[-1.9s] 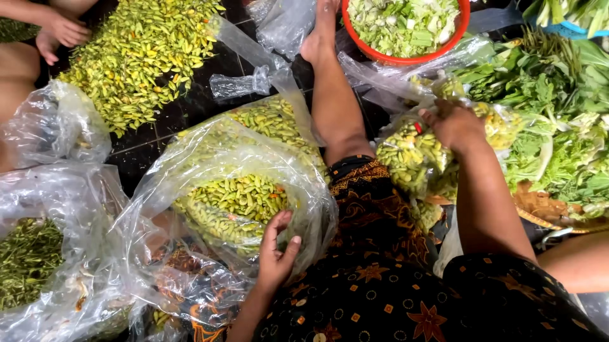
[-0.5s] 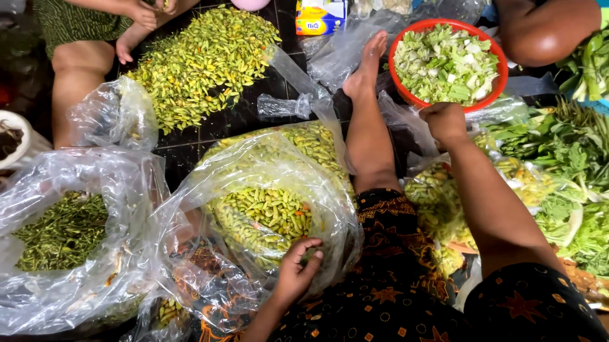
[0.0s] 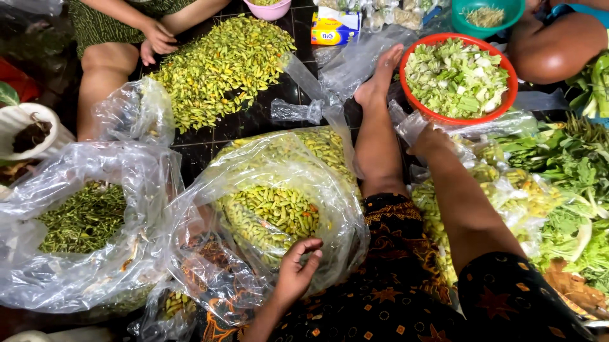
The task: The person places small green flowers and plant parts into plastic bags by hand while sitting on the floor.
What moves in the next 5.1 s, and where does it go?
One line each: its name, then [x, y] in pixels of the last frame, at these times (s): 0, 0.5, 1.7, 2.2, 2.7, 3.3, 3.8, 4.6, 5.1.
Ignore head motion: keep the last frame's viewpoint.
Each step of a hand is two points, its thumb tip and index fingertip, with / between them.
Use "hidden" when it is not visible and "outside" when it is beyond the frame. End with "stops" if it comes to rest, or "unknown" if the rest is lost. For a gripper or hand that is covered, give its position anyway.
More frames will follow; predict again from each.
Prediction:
small clear plastic bag: [411, 127] [385, 91] [236, 223] [246, 255] [261, 256] [290, 239] [282, 245] [282, 256] [257, 254]
left hand: [320, 252]/[322, 242] [319, 240]/[305, 214] [280, 271]/[279, 271] [305, 272]/[296, 272] [299, 266]/[297, 263] [285, 257]/[289, 256] [275, 255]/[277, 257] [296, 263]/[271, 229] [268, 241]/[241, 226]
right hand: [408, 47]/[403, 55] [396, 71]/[390, 71] [276, 294]/[275, 270] [302, 238]/[293, 236] [299, 237]/[299, 242] [301, 248]/[299, 253] [297, 245]/[295, 244] [294, 262]/[287, 266] [286, 236]/[280, 213]

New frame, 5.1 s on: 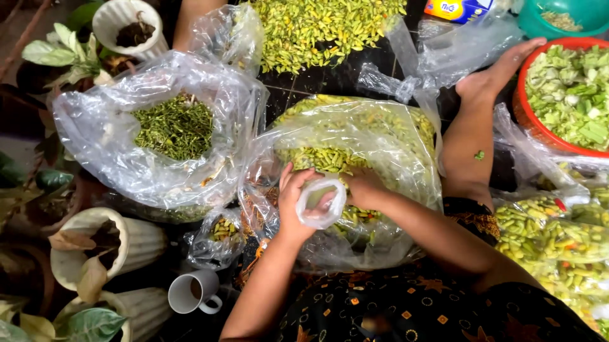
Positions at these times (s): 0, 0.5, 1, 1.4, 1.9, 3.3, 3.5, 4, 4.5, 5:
small clear plastic bag: [321, 203] [329, 188] [518, 129] [451, 159] [291, 201] [335, 200] [334, 198] [332, 197] [344, 191] [347, 184]
handful of green chilies: hidden hidden hidden hidden hidden hidden hidden [364, 168] [343, 170] [356, 180]
left hand: [334, 195]/[314, 172] [333, 188]/[321, 177] [370, 220]/[361, 193] [366, 227]/[366, 187] [323, 214]/[299, 176] [344, 211]/[327, 177] [343, 210]/[327, 177] [341, 208]/[326, 178] [355, 201]/[337, 166] [360, 199]/[324, 150]
right hand: [341, 198]/[340, 174] [375, 202]/[352, 184] [504, 157]/[504, 142] [467, 192]/[456, 189] [345, 192]/[349, 175] [366, 218]/[353, 193] [366, 222]/[355, 202] [359, 184]/[353, 160] [344, 189]/[335, 169] [366, 164]/[348, 154]

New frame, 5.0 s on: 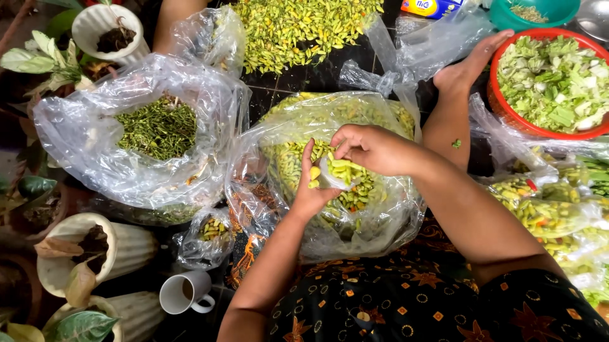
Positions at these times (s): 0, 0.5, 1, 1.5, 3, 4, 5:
small clear plastic bag: [334, 175] [342, 173] [336, 170] [319, 175] [334, 181] [333, 183] [317, 172]
handful of green chilies: hidden hidden hidden hidden [340, 158] [342, 181] hidden
left hand: [346, 189]/[311, 142] [346, 188]/[313, 142] [343, 188]/[310, 144] [334, 182]/[325, 168] [345, 189]/[338, 173] [341, 192]/[330, 161] [299, 171]/[292, 160]
right hand: [350, 153]/[333, 145] [348, 167]/[342, 159] [341, 158]/[340, 151] [341, 175]/[339, 164] [343, 177]/[333, 158] [345, 170]/[341, 174] [348, 209]/[343, 182]

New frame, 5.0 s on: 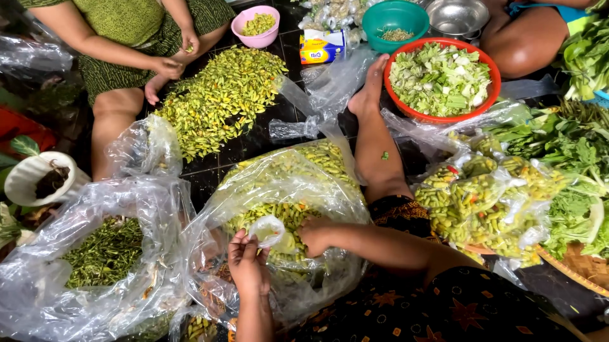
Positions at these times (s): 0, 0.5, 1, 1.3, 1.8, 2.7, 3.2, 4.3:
handful of green chilies: hidden hidden hidden hidden hidden [303, 233] [270, 214] hidden
left hand: [252, 240]/[243, 232] [254, 240]/[244, 231] [260, 230]/[250, 223] [256, 233]/[248, 227] [252, 230]/[242, 224] [255, 232]/[246, 226] [261, 227]/[253, 221] [269, 238]/[257, 227]
right hand: [310, 256]/[299, 231] [299, 235]/[292, 226] [263, 222]/[257, 221] [269, 209]/[257, 209] [270, 209]/[266, 201] [310, 242]/[296, 235] [271, 221]/[258, 215] [282, 218]/[272, 210]

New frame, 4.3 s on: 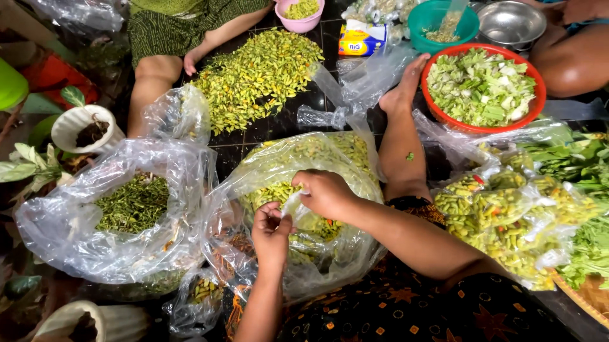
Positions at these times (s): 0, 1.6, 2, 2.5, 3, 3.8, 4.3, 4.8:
small clear plastic bag: [298, 209] [319, 228] [288, 189] [318, 226] [307, 223] [313, 228] [313, 244] [342, 214]
left hand: [287, 215]/[277, 203] [328, 232]/[325, 226] [282, 194]/[281, 191] [309, 219]/[311, 212] [304, 227]/[309, 225] [311, 231]/[317, 226] [305, 232]/[314, 219] [333, 228]/[323, 199]
right hand: [303, 198]/[294, 189] [332, 218]/[332, 216] [322, 225]/[322, 232] [320, 220]/[315, 217] [309, 234]/[310, 228] [316, 228]/[315, 224] [310, 241]/[311, 238] [361, 181]/[360, 184]

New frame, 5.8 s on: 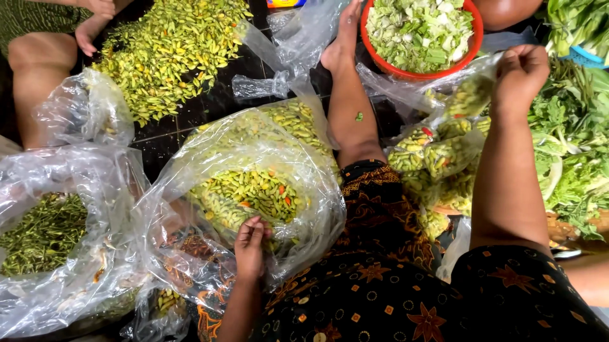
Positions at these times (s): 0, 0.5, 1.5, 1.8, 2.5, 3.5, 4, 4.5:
small clear plastic bag: hidden hidden [375, 76] [358, 17] [254, 236] [243, 197] [266, 197] [265, 202]
left hand: [260, 225]/[260, 216] [262, 223]/[264, 216] [264, 223]/[264, 217] [264, 223]/[265, 217] [239, 243]/[237, 224] [259, 239]/[259, 230] [273, 243]/[272, 236] [263, 236]/[265, 229]
right hand: [508, 53]/[510, 53] [453, 120]/[453, 122] [333, 53]/outside [365, 51]/[362, 46] [280, 213]/[276, 222] [277, 220]/[265, 215] [281, 221]/[278, 224] [276, 218]/[274, 222]

